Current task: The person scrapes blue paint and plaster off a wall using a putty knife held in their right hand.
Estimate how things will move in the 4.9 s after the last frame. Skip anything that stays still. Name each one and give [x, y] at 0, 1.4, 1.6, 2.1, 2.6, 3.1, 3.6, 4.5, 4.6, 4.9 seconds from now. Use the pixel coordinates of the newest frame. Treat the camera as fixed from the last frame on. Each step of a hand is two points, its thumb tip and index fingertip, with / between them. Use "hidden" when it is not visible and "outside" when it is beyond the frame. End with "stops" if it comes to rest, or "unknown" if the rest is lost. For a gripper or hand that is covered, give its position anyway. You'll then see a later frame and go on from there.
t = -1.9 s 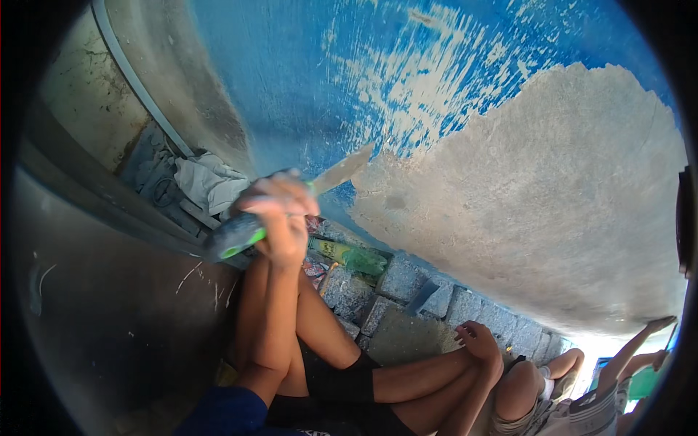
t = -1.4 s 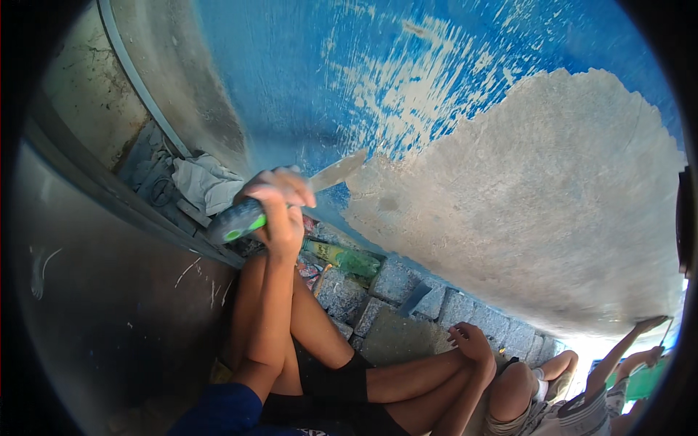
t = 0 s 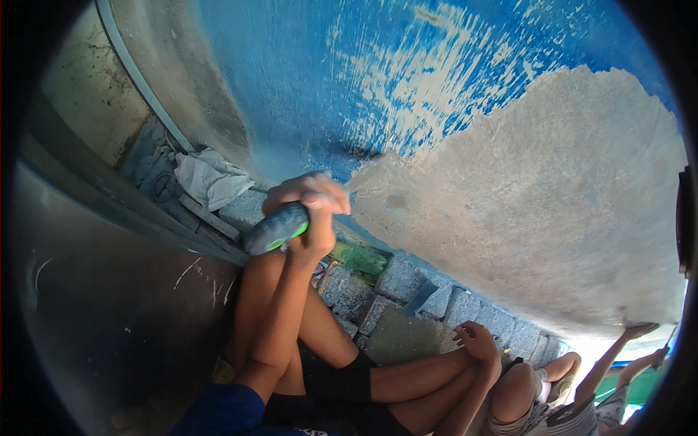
putty knife with green and dark grey handle: [318, 204] [309, 189] [287, 195] [305, 193] [297, 196] [298, 190] [308, 192] [308, 193] stops
left hand: [319, 189]/[329, 207] [267, 203]/[311, 195] [244, 210]/[301, 201] [279, 188]/[317, 194] [257, 206]/[300, 194] [266, 179]/[302, 196] [297, 176]/[320, 193] [290, 190]/[322, 195] [280, 190]/[316, 196] [282, 194]/[316, 198]

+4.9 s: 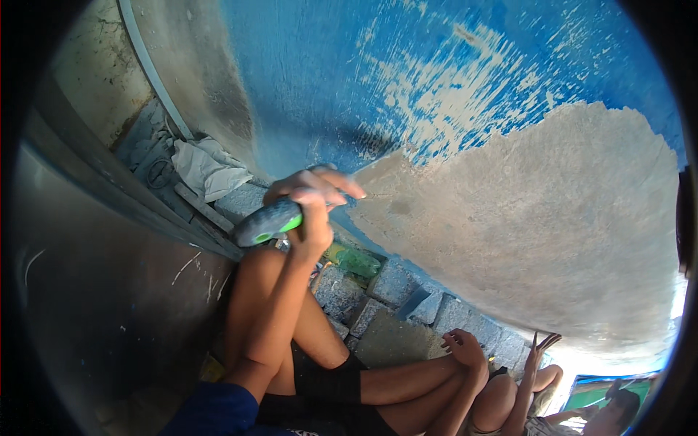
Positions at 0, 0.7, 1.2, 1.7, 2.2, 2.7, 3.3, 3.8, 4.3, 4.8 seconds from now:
putty knife with green and dark grey handle: [321, 198] [308, 202] [328, 202] [324, 186] [346, 214] [445, 292] [417, 220] [437, 236] [429, 247] [423, 253]
left hand: [298, 193]/[327, 199] [290, 208]/[316, 209] [318, 199]/[335, 210] [301, 169]/[322, 186] [360, 221]/[349, 218] [444, 316]/[449, 307] [433, 250]/[418, 241] [451, 265]/[431, 254] [444, 277]/[427, 262] [433, 280]/[414, 265]

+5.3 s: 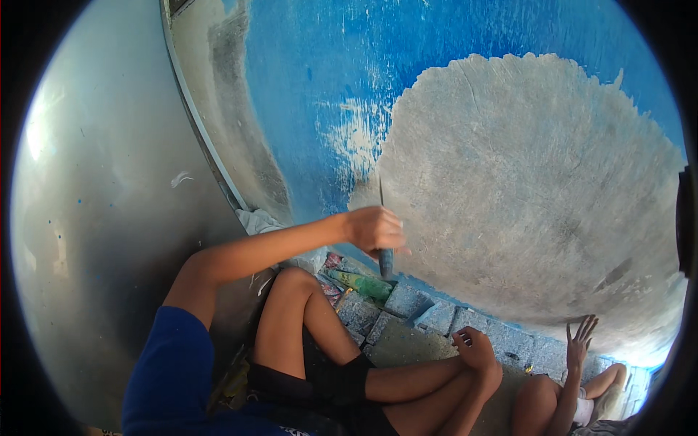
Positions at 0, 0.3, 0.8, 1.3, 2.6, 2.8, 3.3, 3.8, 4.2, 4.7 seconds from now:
putty knife with green and dark grey handle: [384, 230] [393, 233] [401, 234] [386, 212] [405, 205] [404, 201] [399, 198] [402, 212] [404, 202] [408, 225]
left hand: [401, 257]/[383, 244] [407, 261]/[391, 248] [414, 262]/[397, 246] [407, 242]/[390, 228] [419, 241]/[398, 223] [416, 235]/[399, 218] [414, 228]/[395, 215] [415, 242]/[400, 229] [404, 229]/[410, 223] [407, 246]/[415, 243]

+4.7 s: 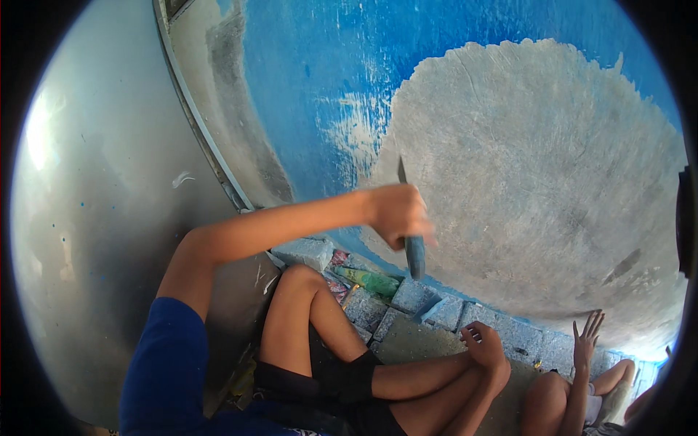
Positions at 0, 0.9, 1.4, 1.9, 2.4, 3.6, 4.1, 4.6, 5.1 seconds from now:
putty knife with green and dark grey handle: [410, 219] [411, 234] [396, 226] [404, 227] [393, 214] [406, 241] [401, 219] [402, 207] [396, 189]
left hand: [410, 240]/[417, 237] [416, 258]/[403, 242] [406, 247]/[392, 231] [405, 243]/[393, 228] [398, 250]/[389, 234] [399, 255]/[404, 246] [402, 237]/[408, 230] [410, 239]/[413, 230] [403, 215]/[405, 209]

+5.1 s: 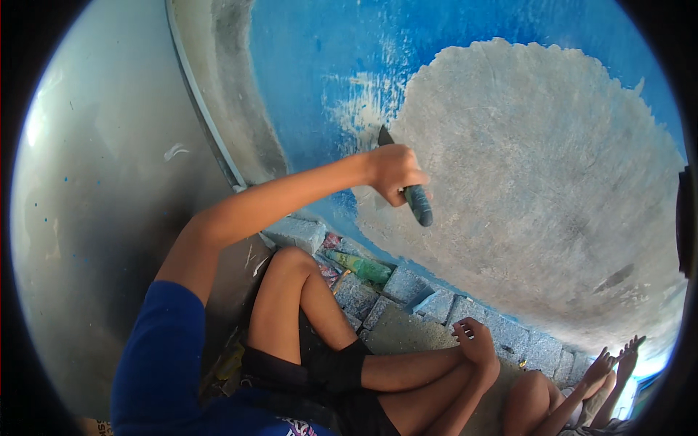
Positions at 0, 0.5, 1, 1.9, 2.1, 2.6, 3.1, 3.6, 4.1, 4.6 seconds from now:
putty knife with green and dark grey handle: [405, 177] [412, 191] [390, 186] [390, 264] [394, 285] [376, 293] [367, 306] [352, 308] [343, 296] [301, 179]
left hand: [410, 203]/[413, 198] [418, 223]/[412, 212] [400, 206]/[411, 203] [409, 265]/[395, 278] [410, 287]/[394, 296] [392, 298]/[381, 289] [371, 312]/[369, 304] [360, 310]/[357, 301] [347, 299]/[347, 289] [293, 184]/[292, 172]

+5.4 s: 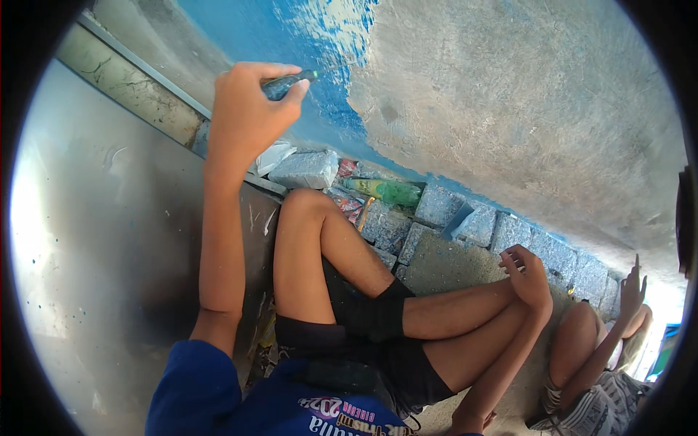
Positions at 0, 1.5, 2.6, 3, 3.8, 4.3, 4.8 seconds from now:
putty knife with green and dark grey handle: [304, 78] [301, 61] [291, 89] [304, 70] [298, 84] [298, 86] [287, 95]
left hand: [298, 82]/[289, 68] [299, 68]/[291, 53] [287, 92]/[275, 85] [301, 72]/[285, 65] [301, 83]/[294, 82] [287, 92]/[281, 92] [286, 99]/[287, 101]

